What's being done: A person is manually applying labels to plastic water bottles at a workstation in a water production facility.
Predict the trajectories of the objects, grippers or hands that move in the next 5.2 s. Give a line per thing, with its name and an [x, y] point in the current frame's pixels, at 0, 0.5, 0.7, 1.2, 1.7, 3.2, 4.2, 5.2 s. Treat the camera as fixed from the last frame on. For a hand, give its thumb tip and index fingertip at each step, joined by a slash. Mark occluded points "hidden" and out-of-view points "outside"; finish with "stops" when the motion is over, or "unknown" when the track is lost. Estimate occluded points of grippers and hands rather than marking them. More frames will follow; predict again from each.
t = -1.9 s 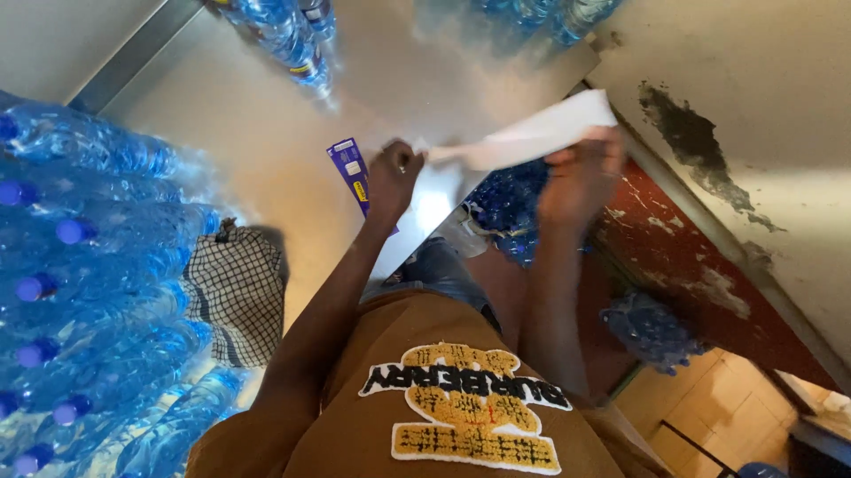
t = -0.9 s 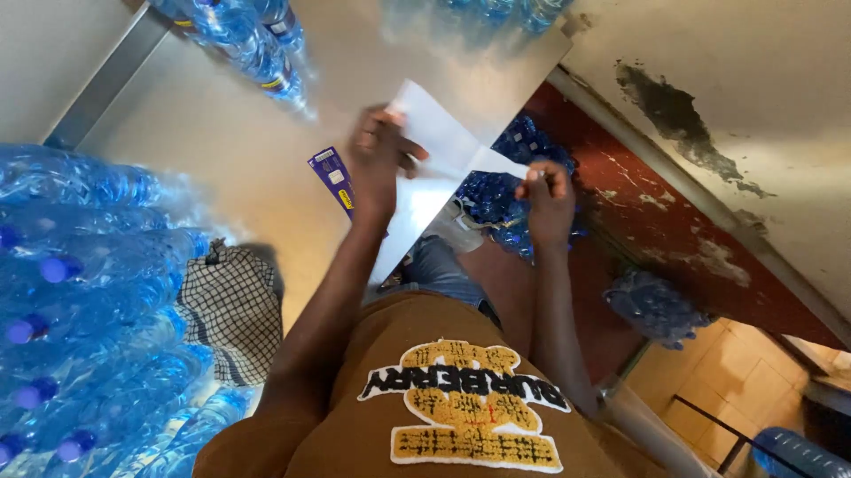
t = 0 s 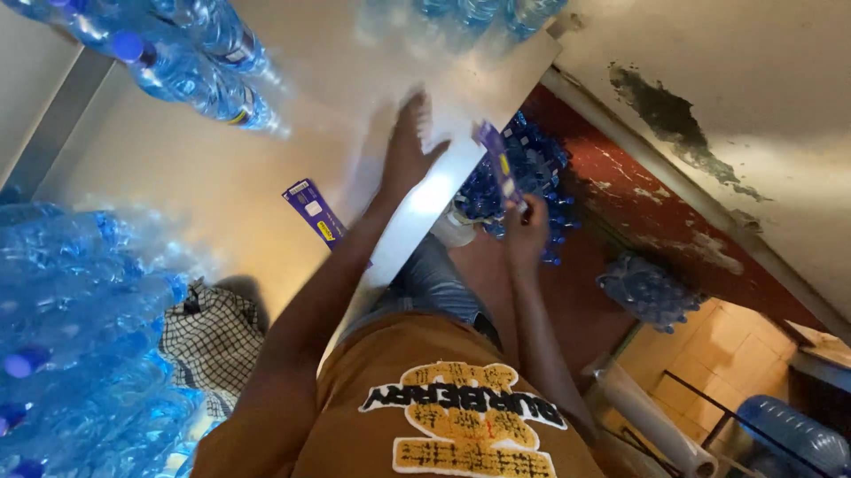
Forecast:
purple bottle label: [500, 162] [461, 218] [438, 211] [371, 199] [377, 204] [358, 215] [353, 207] hidden
clear water bottle with blue cap: hidden hidden [378, 102] [355, 149] [355, 149] [341, 174] [362, 133] hidden
right hand: [509, 202]/[517, 196] [508, 206]/[505, 201] [476, 194]/[474, 188] [414, 182]/[415, 185] [415, 182]/[418, 183] [367, 194]/[365, 183] [370, 137]/[346, 132] unknown

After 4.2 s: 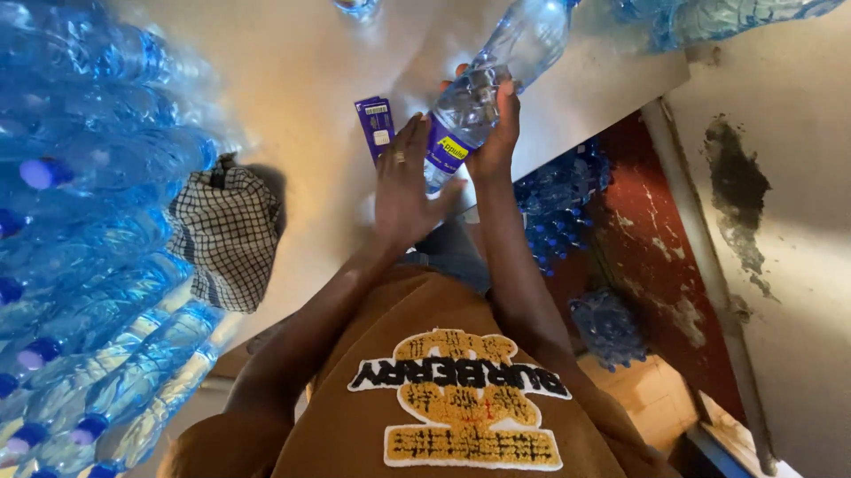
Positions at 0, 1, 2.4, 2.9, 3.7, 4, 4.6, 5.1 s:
clear water bottle with blue cap: [497, 77] hidden outside stops
purple bottle label: hidden [389, 161] [439, 149] [511, 153] [516, 217] [524, 197] [549, 154] [530, 205]
white label backing strip: hidden hidden [439, 143] [512, 144] [553, 222] [517, 147] [473, 206] hidden
left hand: [455, 175]/[419, 119] [378, 143]/[358, 125] [447, 123]/[441, 103] [446, 125]/[438, 124] [556, 217]/[562, 219] [493, 120]/[501, 115] [532, 167]/[540, 122] outside

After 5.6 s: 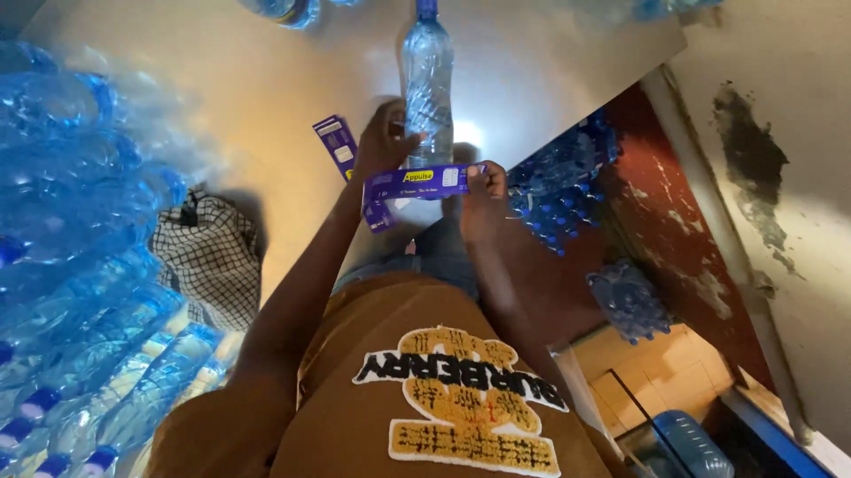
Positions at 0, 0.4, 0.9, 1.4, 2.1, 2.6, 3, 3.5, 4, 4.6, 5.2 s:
purple bottle label: [418, 181] [417, 162] [416, 160] [409, 159] [384, 160] [386, 186] [387, 189] hidden hidden hidden hidden
clear water bottle with blue cap: [427, 90] [423, 97] [423, 97] [413, 103] [396, 116] [396, 140] [421, 117] [326, 71] [291, 44] stops
purple bottle label: hidden hidden hidden hidden hidden hidden hidden [335, 206] [342, 189] [368, 242] [388, 226]
left hand: [428, 134]/[408, 99] [403, 161]/[384, 145] [403, 157]/[389, 147] [392, 148]/[389, 152] [364, 148]/[376, 150] [364, 166]/[353, 157] [418, 210]/[353, 155] [345, 86]/[300, 30] [324, 61]/[265, 21] [355, 171]/[374, 159] [416, 205]/[403, 183]
right hand: [475, 170]/[479, 167] [472, 150]/[478, 149] [470, 144]/[476, 142] [444, 145]/[447, 144] [403, 183]/[392, 142] [435, 102]/[384, 111] [448, 111]/[410, 93] [305, 105]/[342, 32] [338, 147]/[353, 145] [380, 176]/[367, 166] [414, 188]/[403, 195]

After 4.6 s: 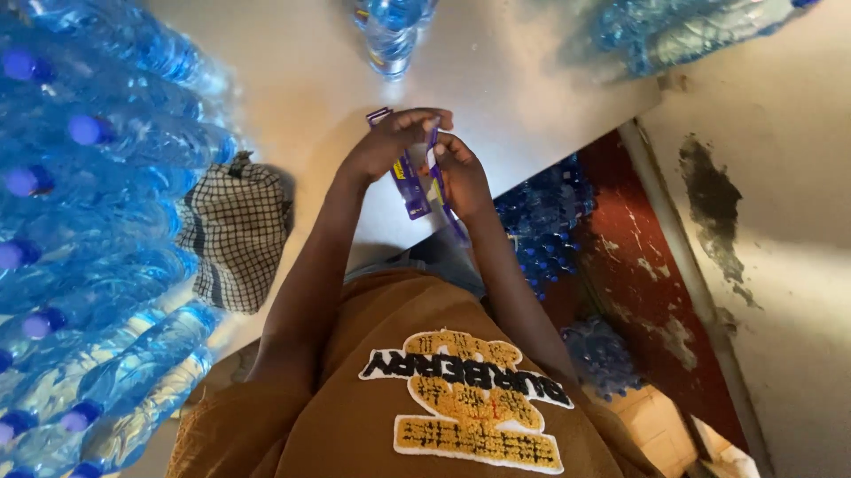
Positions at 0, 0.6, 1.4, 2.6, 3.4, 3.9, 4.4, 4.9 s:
purple bottle label: [441, 183] [488, 141] [557, 216] [550, 161] [630, 174] [543, 151] [500, 137] [499, 131]
white label backing strip: hidden [474, 140] [565, 212] [570, 153] hidden hidden hidden hidden
clear water bottle with blue cap: hidden hidden hidden hidden hidden [521, 89] [501, 105] [501, 105]
left hand: [430, 130]/[448, 123] [492, 151]/[478, 136] [557, 219]/[546, 187] [563, 181]/[570, 146] unknown
right hand: [437, 153]/[428, 142] [479, 149]/[469, 156] [585, 222]/[583, 215] [575, 188]/[579, 188] [629, 221]/[629, 216] [596, 190]/[591, 189] [528, 151]/[526, 151] [528, 146]/[528, 146]

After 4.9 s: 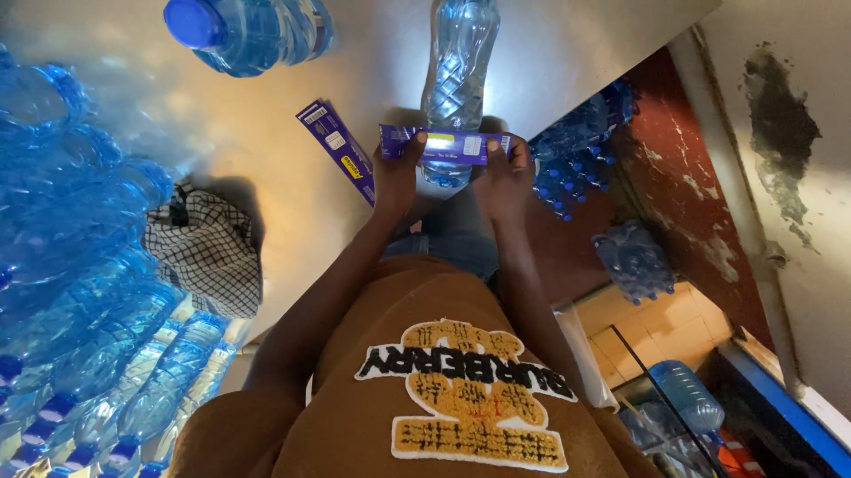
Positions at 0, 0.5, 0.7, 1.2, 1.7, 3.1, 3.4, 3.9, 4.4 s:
purple bottle label: [443, 146] [424, 141] [418, 143] [414, 153] [415, 172] hidden hidden hidden hidden
clear water bottle with blue cap: [457, 80] [436, 85] [426, 91] [429, 100] [457, 88] [341, 22] stops
purple bottle label: hidden hidden hidden hidden hidden [374, 167] [372, 174] [433, 193] [535, 230]
white label backing strip: hidden hidden hidden hidden hidden hidden hidden [432, 196] [531, 252]
left hand: [430, 132]/[424, 140] [406, 123]/[405, 121] [400, 136]/[405, 132] [399, 133]/[379, 118] [440, 184]/[388, 130] [361, 153]/[326, 121] [367, 150]/[382, 129] [425, 192]/[423, 171] [442, 203]/[435, 202]
right hand: [493, 142]/[494, 140] [467, 128]/[462, 114] [457, 130]/[456, 101] [433, 69]/[434, 60] [469, 84]/[442, 66] [372, 119]/[359, 102] [392, 179]/[380, 165] [446, 188]/[440, 178] [601, 235]/[599, 222]

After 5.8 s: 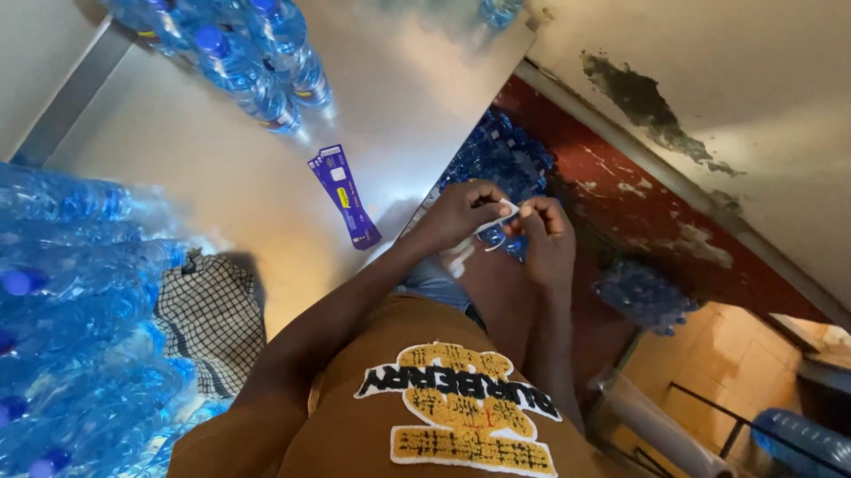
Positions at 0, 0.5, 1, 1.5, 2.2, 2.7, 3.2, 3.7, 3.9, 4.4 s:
purple bottle label: [492, 223] [498, 218] [492, 130] [458, 162] [400, 174] [397, 174] [382, 189] [375, 188] [377, 187] [391, 153]
white label backing strip: [495, 219] [407, 96] [421, 167] hidden hidden hidden hidden hidden hidden hidden
clear water bottle with blue cap: hidden hidden hidden [411, 10] [386, 123] [386, 123] [369, 145] [374, 146] [373, 147] [401, 80]
left hand: [509, 209]/[512, 206] [401, 105]/[400, 96] [463, 82]/[420, 41] [414, 2]/[392, 2] [399, 162]/[390, 172] [385, 171]/[374, 173] [365, 185]/[366, 187] [356, 172]/[350, 175] [360, 163]/[348, 170] [414, 161]/[364, 123]
right hand: [524, 211]/[517, 208] [489, 238]/[495, 235] [516, 164]/[519, 162] [510, 146]/[507, 146] [435, 162]/[437, 159] [428, 154]/[429, 154] [401, 154]/[398, 153] [372, 141]/[382, 139] [374, 135]/[371, 141] [404, 87]/[387, 84]

